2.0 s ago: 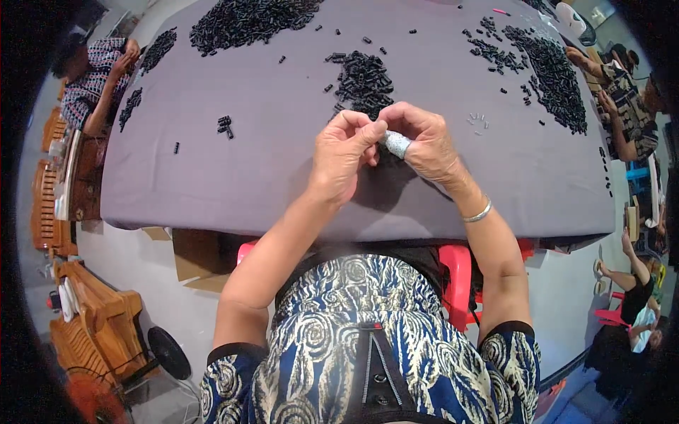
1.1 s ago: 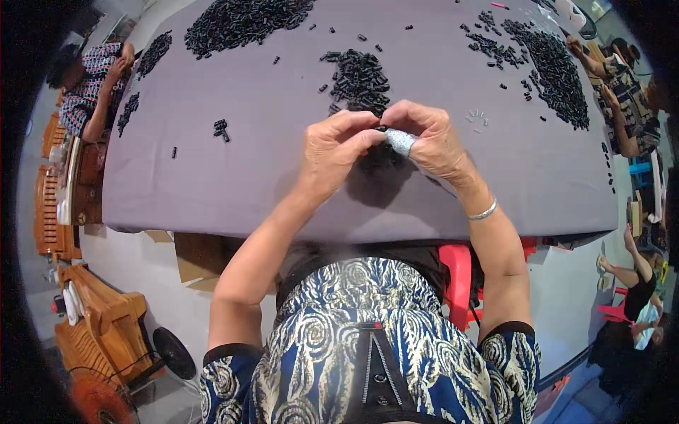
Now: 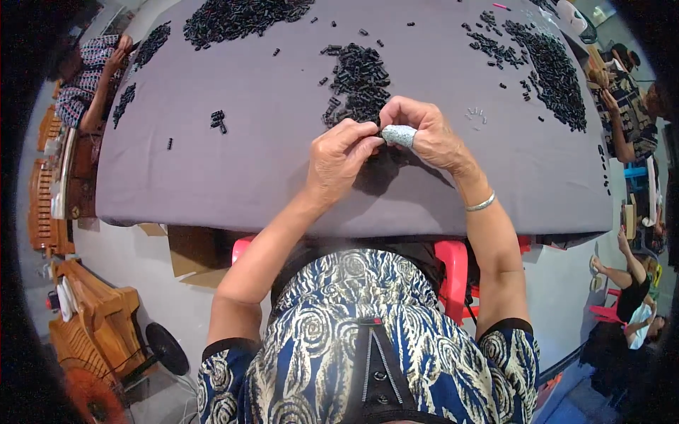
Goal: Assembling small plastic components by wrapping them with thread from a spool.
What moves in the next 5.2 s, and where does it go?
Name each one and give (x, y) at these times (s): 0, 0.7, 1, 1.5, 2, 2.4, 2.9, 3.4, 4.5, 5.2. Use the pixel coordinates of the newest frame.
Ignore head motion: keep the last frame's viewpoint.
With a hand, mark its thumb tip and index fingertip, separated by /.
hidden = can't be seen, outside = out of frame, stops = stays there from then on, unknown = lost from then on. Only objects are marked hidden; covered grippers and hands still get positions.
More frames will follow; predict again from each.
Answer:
small black plastic tube: (379, 135) (364, 124) (336, 125) (325, 124) (331, 128) (337, 131) (338, 131) (339, 130) (342, 132) (349, 137)
small black plastic insert: hidden hidden hidden hidden hidden hidden hidden (408, 108) (408, 109) (367, 128)
left hand: (374, 141)/(375, 131) (356, 129)/(362, 120) (330, 130)/(333, 122) (320, 128)/(321, 120) (330, 135)/(331, 125) (338, 138)/(339, 129) (340, 132)/(341, 127) (342, 131)/(344, 124) (344, 135)/(345, 128) (353, 140)/(357, 130)
right hand: (384, 133)/(385, 129) (441, 81)/(435, 84) (457, 77)/(451, 73) (450, 85)/(447, 84) (415, 105)/(407, 93) (415, 113)/(410, 103) (418, 118)/(411, 108) (427, 112)/(421, 105) (416, 113)/(414, 108) (371, 132)/(373, 124)

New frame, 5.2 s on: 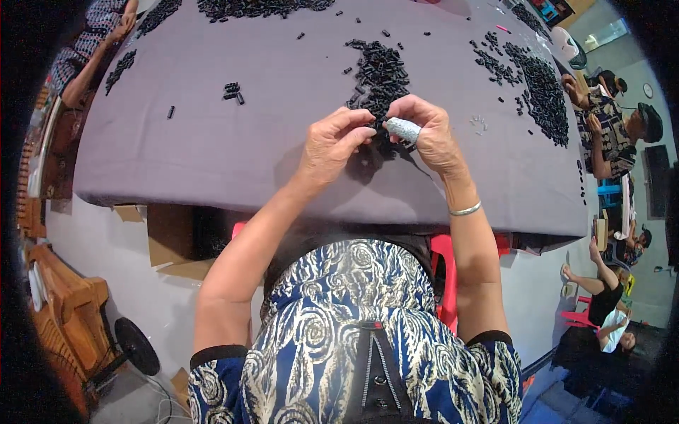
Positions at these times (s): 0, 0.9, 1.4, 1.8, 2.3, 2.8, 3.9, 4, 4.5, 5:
small black plastic tube: (372, 125) (372, 126) (372, 122) (378, 124) (382, 132) (357, 112) (250, 93) stops
left hand: (369, 130)/(373, 122) (368, 132)/(372, 123) (367, 128)/(370, 122) (371, 131)/(375, 124) (380, 144)/(383, 132) (350, 119)/(351, 109) (375, 152)/(370, 123) (364, 147)/(362, 128) (358, 143)/(362, 132) (356, 132)/(362, 127)
right hand: (389, 125)/(391, 118) (388, 129)/(385, 121) (381, 125)/(378, 114) (407, 111)/(388, 123) (382, 122)/(380, 148) (391, 111)/(386, 140) (375, 132)/(375, 132) (367, 132)/(369, 136) (404, 125)/(401, 122) (476, 128)/(478, 126)

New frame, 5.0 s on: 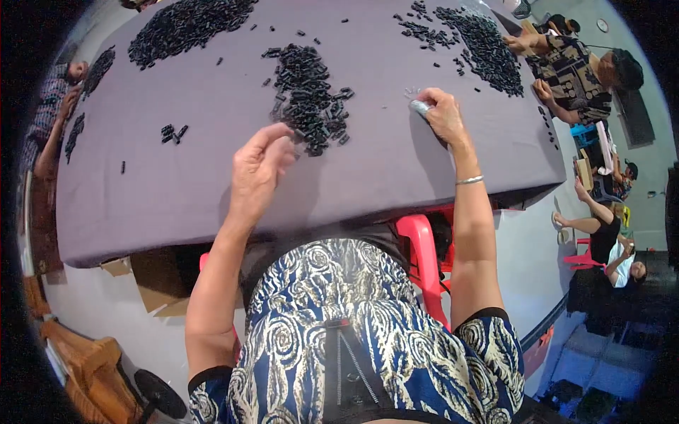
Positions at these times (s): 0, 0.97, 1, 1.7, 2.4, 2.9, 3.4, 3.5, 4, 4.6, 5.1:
small black plastic tube: (292, 135) (304, 139) (304, 139) (293, 140) (286, 132) (282, 128) (279, 127) (278, 127) (279, 129) stops
left hand: (285, 140)/(292, 133) (302, 147)/(302, 131) (302, 147)/(302, 131) (292, 146)/(292, 132) (287, 136)/(286, 128) (281, 132)/(279, 123) (276, 133)/(278, 127) (276, 132)/(275, 124) (279, 133)/(277, 126) (280, 136)/(277, 130) (282, 138)/(279, 132)
right hand: (418, 102)/(420, 98) (319, 135)/(314, 129) (319, 135)/(314, 129) (318, 123)/(308, 112) (384, 106)/(386, 102) (147, 253)/(133, 236) (269, 143)/(262, 134) (305, 119)/(305, 116) (325, 105)/(321, 100) (351, 101)/(345, 94) (328, 129)/(324, 125)

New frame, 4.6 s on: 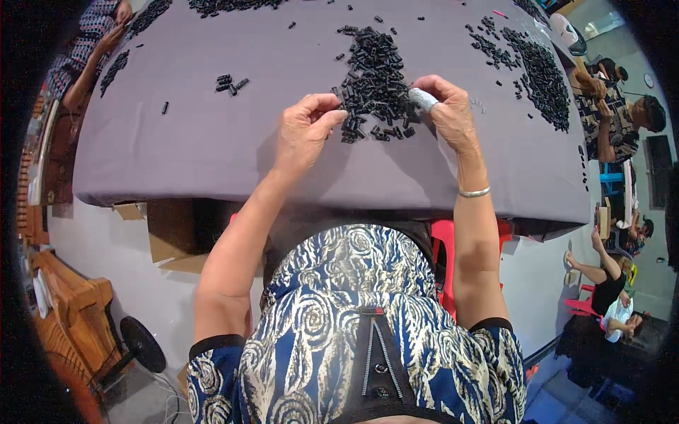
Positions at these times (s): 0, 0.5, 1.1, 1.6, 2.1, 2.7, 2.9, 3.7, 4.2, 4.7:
small black plastic tube: (342, 107) (345, 110) (358, 115) (362, 117) (357, 120) (362, 114) (364, 112) (359, 103) (231, 86) (238, 80)
left hand: (342, 113)/(340, 106) (345, 115)/(341, 108) (356, 122)/(354, 110) (357, 126)/(357, 113) (357, 127)/(358, 112) (359, 124)/(357, 111) (360, 120)/(361, 112) (357, 112)/(359, 101) (241, 85)/(237, 75) (331, 107)/(334, 95)
right hand: (417, 96)/(413, 88) (390, 118)/(386, 113) (373, 116)/(373, 109) (375, 120)/(372, 109) (380, 125)/(367, 115) (378, 113)/(375, 101) (398, 95)/(379, 117) (377, 87)/(376, 123) (394, 117)/(394, 115) (370, 133)/(369, 126)

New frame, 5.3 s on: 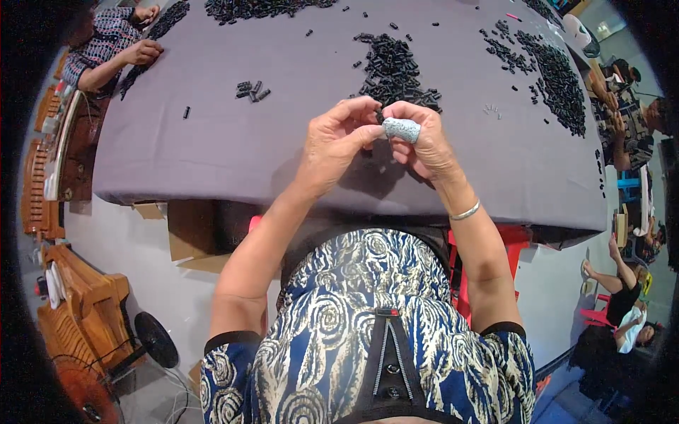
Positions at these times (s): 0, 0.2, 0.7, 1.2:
left hand: (378, 128)/(379, 108) (382, 138)/(391, 116) (375, 142)/(380, 130) (364, 129)/(364, 121)
right hand: (388, 120)/(386, 119) (395, 123)/(394, 125) (386, 130)/(384, 132) (495, 108)/(496, 106)

